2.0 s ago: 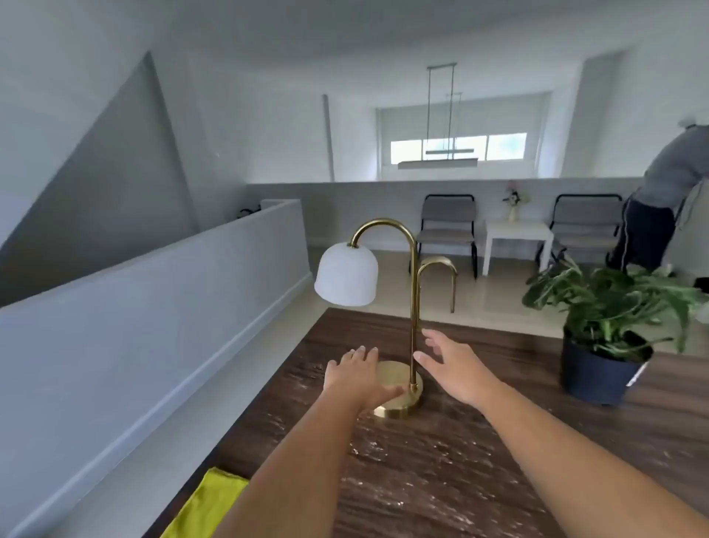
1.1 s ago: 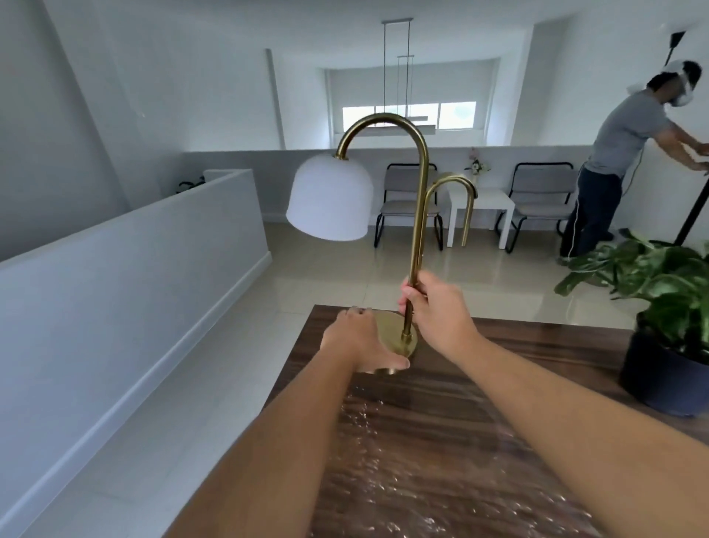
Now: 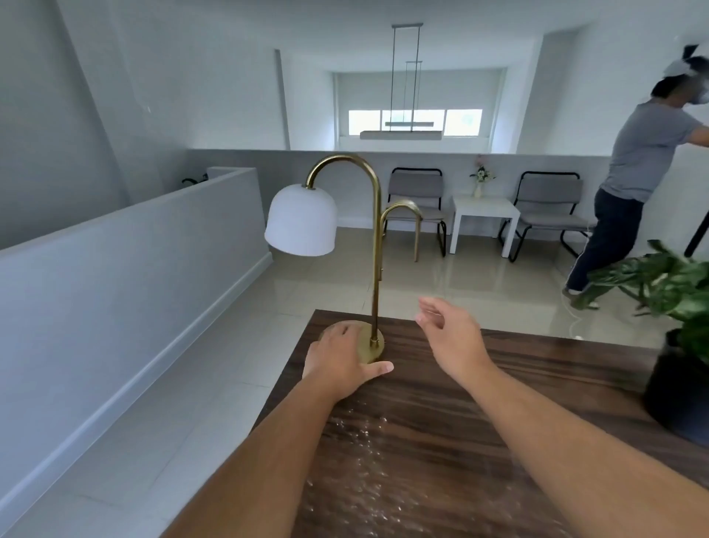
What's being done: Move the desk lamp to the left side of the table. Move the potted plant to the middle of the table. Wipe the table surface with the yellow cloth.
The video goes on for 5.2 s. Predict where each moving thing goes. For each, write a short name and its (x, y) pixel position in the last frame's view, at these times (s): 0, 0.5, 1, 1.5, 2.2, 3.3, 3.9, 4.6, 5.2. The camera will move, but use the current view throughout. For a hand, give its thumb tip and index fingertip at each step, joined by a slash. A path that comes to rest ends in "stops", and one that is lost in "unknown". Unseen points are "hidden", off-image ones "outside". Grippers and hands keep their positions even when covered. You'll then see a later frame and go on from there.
green plant in dark pot: (681, 327) (681, 327) (678, 343) (620, 306) (465, 308) (473, 307) stops
yellow cloth: hidden hidden hidden hidden hidden outside (450, 454) (604, 457) outside
left hand: (393, 361)/(362, 321) (694, 425)/(618, 358) outside/(666, 340) (656, 367)/(609, 306) (459, 358)/(435, 308) outside (486, 480)/(455, 459) (486, 422)/(454, 392) (452, 421)/(450, 396)
right hand: (418, 316)/(419, 296) outside outside (680, 368)/(691, 321) (475, 359)/(489, 316) outside (589, 459)/(572, 457) (579, 455)/(581, 406) outside/(557, 473)

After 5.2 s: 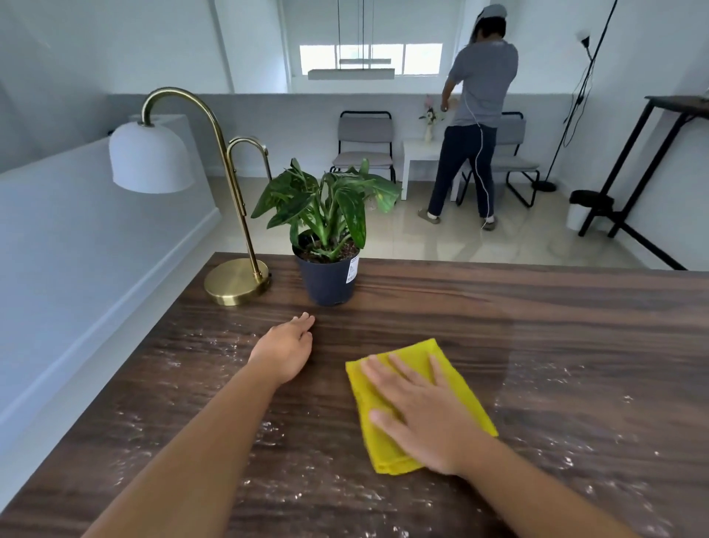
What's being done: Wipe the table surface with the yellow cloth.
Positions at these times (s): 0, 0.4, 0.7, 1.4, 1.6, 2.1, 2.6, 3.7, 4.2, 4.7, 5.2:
yellow cloth: (417, 406) (415, 326) (376, 405) (425, 301) (429, 288) (530, 324) (581, 361) (599, 434) (655, 471) outside outside
left hand: (306, 330)/(313, 312) (300, 333)/(313, 311) (300, 326)/(311, 315) (393, 327)/(383, 299) (392, 326)/(383, 298) (393, 327)/(384, 299) (385, 330)/(383, 306) (398, 356)/(398, 329) (412, 386)/(407, 354) (433, 451)/(421, 411) (441, 483)/(424, 442)
right hand: (373, 407)/(365, 355) (377, 316)/(390, 291) (335, 411)/(328, 361) (391, 291)/(398, 269) (400, 278)/(404, 261) (493, 307)/(509, 287) (539, 342)/(542, 315) (522, 402)/(554, 368) (591, 438)/(594, 400) outside outside/(682, 525)

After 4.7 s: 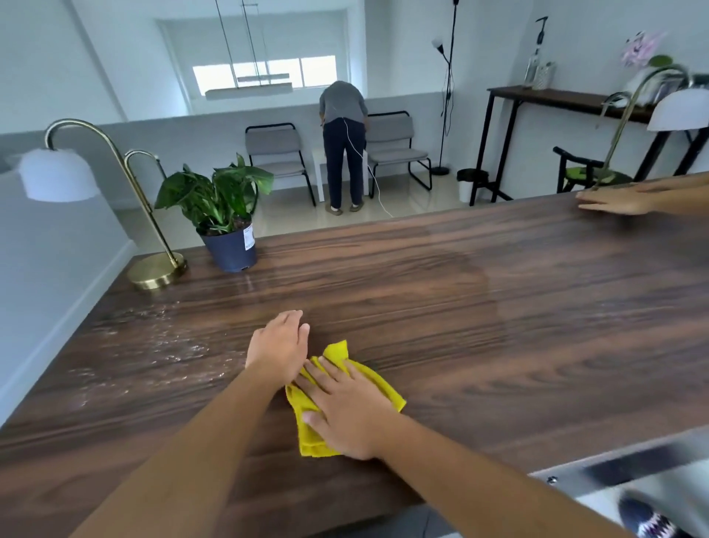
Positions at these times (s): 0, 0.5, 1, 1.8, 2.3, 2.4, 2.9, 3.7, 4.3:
yellow cloth: (338, 402) (469, 363) (554, 369) (446, 354) (212, 515) (257, 502) (272, 366) (201, 362) (262, 319)
left hand: (304, 322)/(299, 308) (311, 340)/(306, 328) (313, 344)/(306, 333) (191, 400)/(171, 373) (94, 485)/(47, 469) (94, 474)/(50, 460) (85, 472)/(52, 457) (37, 464)/(26, 449) (49, 393)/(33, 380)
right hand: (304, 413)/(299, 376) (429, 354)/(444, 324) (512, 362)/(515, 333) (407, 356)/(410, 325) outside/(137, 510) outside/(184, 505) (233, 378)/(236, 347) (158, 376)/(165, 346) (230, 321)/(240, 298)

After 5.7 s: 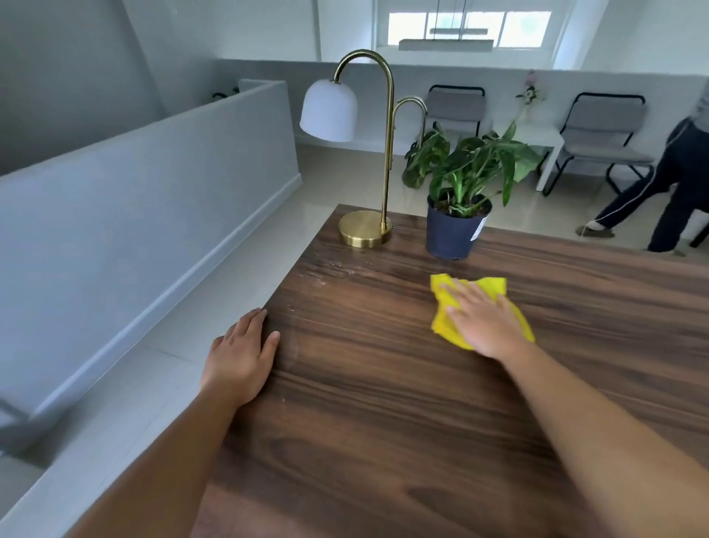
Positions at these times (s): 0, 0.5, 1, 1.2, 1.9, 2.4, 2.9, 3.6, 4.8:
yellow cloth: (477, 312) (461, 294) (342, 270) (325, 260) (324, 305) (314, 255) (339, 335) (315, 387) (236, 512)
left hand: (274, 329)/(264, 307) (276, 329)/(266, 307) (280, 326)/(269, 303) (277, 327)/(267, 303) (248, 360)/(237, 337) (249, 356)/(238, 333) (237, 364)/(230, 351) (206, 468)/(174, 430) outside/(91, 507)
right hand: (448, 307)/(442, 281) (432, 289)/(426, 267) (315, 265)/(320, 247) (298, 255)/(304, 238) (292, 307)/(287, 282) (286, 257)/(297, 237) (305, 342)/(297, 309) (282, 408)/(259, 371) outside/(158, 481)

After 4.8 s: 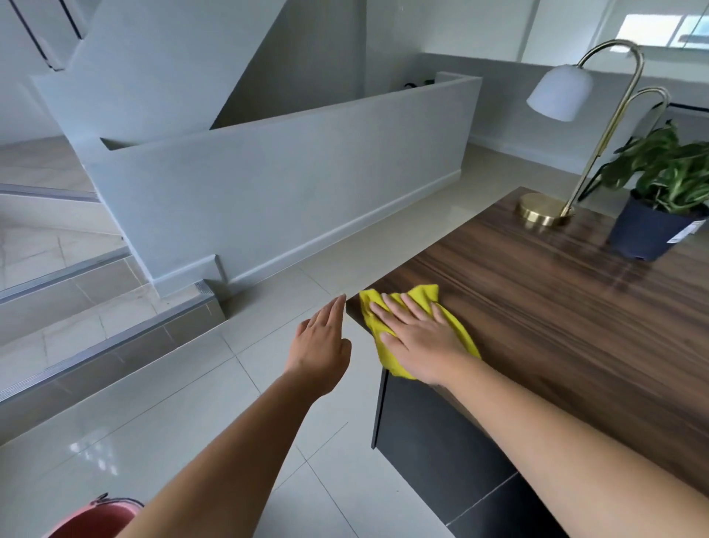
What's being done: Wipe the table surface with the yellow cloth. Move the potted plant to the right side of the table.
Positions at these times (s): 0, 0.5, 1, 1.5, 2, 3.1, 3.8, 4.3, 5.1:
yellow cloth: (414, 332) (470, 264) (604, 303) (606, 410) (555, 429) (666, 441) outside (675, 393) (671, 419)
left hand: (341, 335)/(342, 289) (367, 317)/(368, 278) (443, 289)/(440, 265) (433, 289)/(438, 266) (462, 303)/(460, 280) (628, 325)/(607, 296) (619, 314)/(606, 289) (618, 317)/(605, 292) (630, 234)/(611, 207)
right hand: (381, 325)/(373, 295) (447, 253)/(446, 237) (575, 279)/(592, 267) (576, 378)/(576, 346) (526, 391)/(548, 363) (661, 409)/(658, 372) outside (664, 362)/(675, 333) (683, 242)/outside

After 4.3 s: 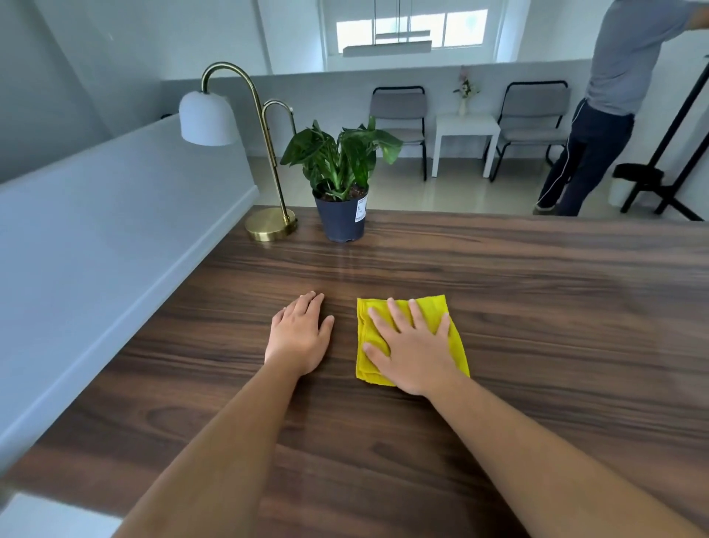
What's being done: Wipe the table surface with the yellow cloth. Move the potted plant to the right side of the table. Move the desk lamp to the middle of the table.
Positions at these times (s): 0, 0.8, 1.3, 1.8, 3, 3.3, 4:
green plant in dark pot: (341, 183) (341, 183) (348, 184) (429, 178) (492, 218) stops
yellow cloth: (409, 341) (415, 365) stops
left hand: (330, 313)/(320, 291) (316, 232)/(300, 211) (334, 218)/(325, 193) (412, 219)/(399, 185) (417, 261)/(392, 227) (318, 239)/(296, 211) (286, 234)/(265, 203)
right hand: (363, 341)/(370, 306) (348, 225)/(370, 199) (345, 221)/(359, 211) (423, 222)/(432, 198) (423, 282)/(431, 284) (328, 242)/(336, 239) (270, 182)/(274, 174)

